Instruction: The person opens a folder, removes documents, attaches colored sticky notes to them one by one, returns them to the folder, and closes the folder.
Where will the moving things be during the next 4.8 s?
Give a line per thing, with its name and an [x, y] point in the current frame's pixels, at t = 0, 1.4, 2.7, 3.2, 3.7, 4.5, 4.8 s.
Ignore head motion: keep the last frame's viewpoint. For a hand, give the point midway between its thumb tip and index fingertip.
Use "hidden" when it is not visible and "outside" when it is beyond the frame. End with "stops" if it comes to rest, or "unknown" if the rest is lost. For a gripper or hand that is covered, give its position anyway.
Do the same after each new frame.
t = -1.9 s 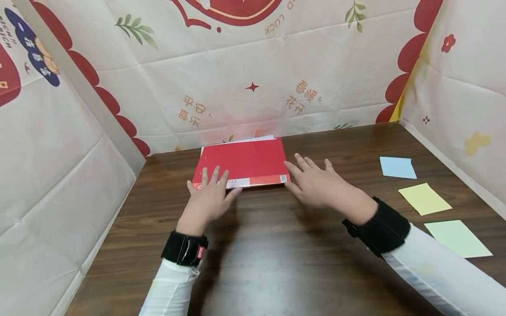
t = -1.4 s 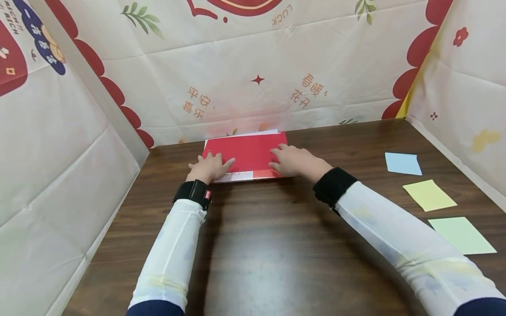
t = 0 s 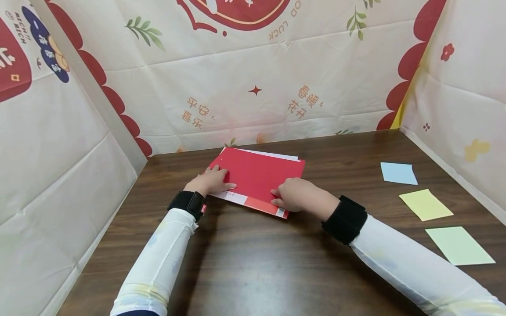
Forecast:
red clip folder: [255, 180] [287, 216] [292, 204] [291, 199] [282, 192] [246, 206] [245, 207]
stack of printed documents: [273, 155] [329, 210] [293, 204] stops
left hand: [240, 179] [276, 206] [315, 254] [320, 247] [304, 206] [217, 172] [196, 183]
right hand: [282, 200] [282, 283] [335, 186] [346, 186] [312, 221] [322, 217] [322, 218]

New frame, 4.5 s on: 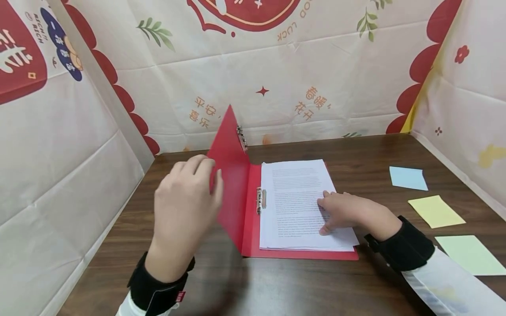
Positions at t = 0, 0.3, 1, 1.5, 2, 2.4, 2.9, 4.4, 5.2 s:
left hand: [222, 171] [202, 182] [261, 219] [270, 220] unknown
right hand: [327, 220] [327, 221] [327, 221] [326, 219] [302, 198] [269, 204] [267, 206] [267, 175] [340, 190]

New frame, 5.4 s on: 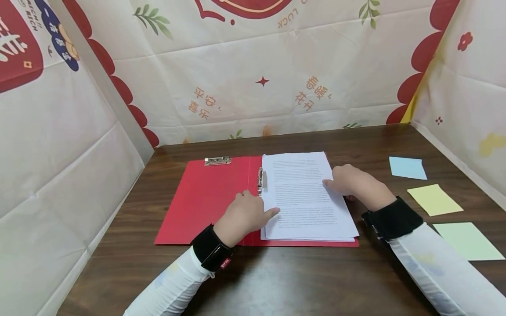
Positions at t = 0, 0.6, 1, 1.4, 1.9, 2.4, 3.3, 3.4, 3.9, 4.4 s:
red clip folder: [253, 191] [253, 191] [253, 191] [253, 191] [253, 191] [253, 191] [239, 198] [224, 194] [146, 188] [130, 187]
stack of printed documents: [301, 195] [301, 195] [305, 195] [315, 196] [313, 173] [310, 165] [311, 166] [312, 165] [307, 170] [311, 180]
left hand: [275, 214] [278, 214] [282, 222] [289, 213] [284, 191] [250, 179] [183, 183] [169, 172] [107, 139] [101, 137]
right hand: [339, 185] [336, 188] [337, 188] [348, 187] [345, 167] [343, 156] [344, 156] [345, 156] [340, 159] [337, 162]

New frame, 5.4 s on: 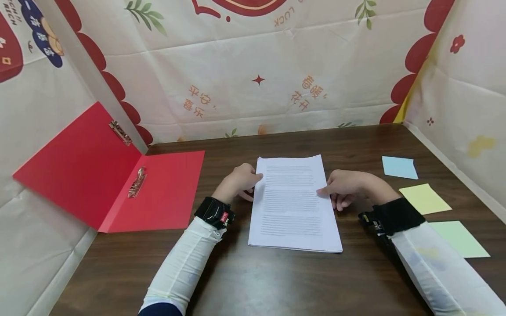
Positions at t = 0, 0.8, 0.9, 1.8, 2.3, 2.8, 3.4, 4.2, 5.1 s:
blue sticky note pad: [399, 168] [399, 168] [399, 168] [399, 168] [399, 168] [407, 166] [336, 171] [307, 180] [308, 183]
left hand: [267, 176] [265, 189] [266, 188] [268, 186] [268, 186] [267, 184] [295, 165] [300, 173] [302, 175]
right hand: [329, 199] [332, 206] [333, 205] [360, 160] unknown

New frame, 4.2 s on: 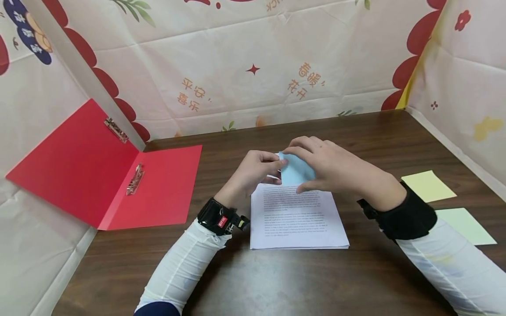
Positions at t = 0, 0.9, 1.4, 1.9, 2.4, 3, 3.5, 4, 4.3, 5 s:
blue sticky note pad: [296, 170] [297, 174] [292, 182] [292, 177] [273, 158] [272, 159] [273, 160] [274, 159] [285, 163] [369, 132]
single blue sticky note: hidden hidden [289, 166] [299, 145] [301, 159] [291, 188] [293, 192] [296, 190] stops
left hand: [296, 165] [298, 167] [297, 169] [296, 168] [277, 150] [278, 151] [279, 152] [280, 152] [288, 154] [293, 165]
right hand: [299, 173] [305, 161] [303, 172] [313, 148] [311, 165] [302, 195] [294, 196] [299, 179] [308, 161] [394, 130]

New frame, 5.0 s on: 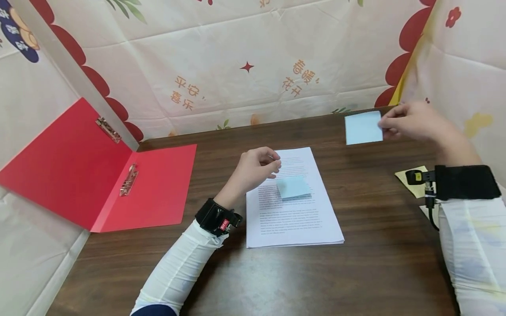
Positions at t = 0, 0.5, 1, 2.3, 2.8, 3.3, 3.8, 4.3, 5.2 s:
blue sticky note pad: [364, 128] [355, 129] [348, 129] stops
green sticky note pad: [430, 215] [430, 215] [430, 215] [430, 215] [366, 192] [330, 180] [308, 172] [282, 160] [292, 164]
left hand: [288, 163] [288, 167] [285, 189] [287, 192] [288, 195] [285, 186] [306, 145] [284, 139] [299, 142]

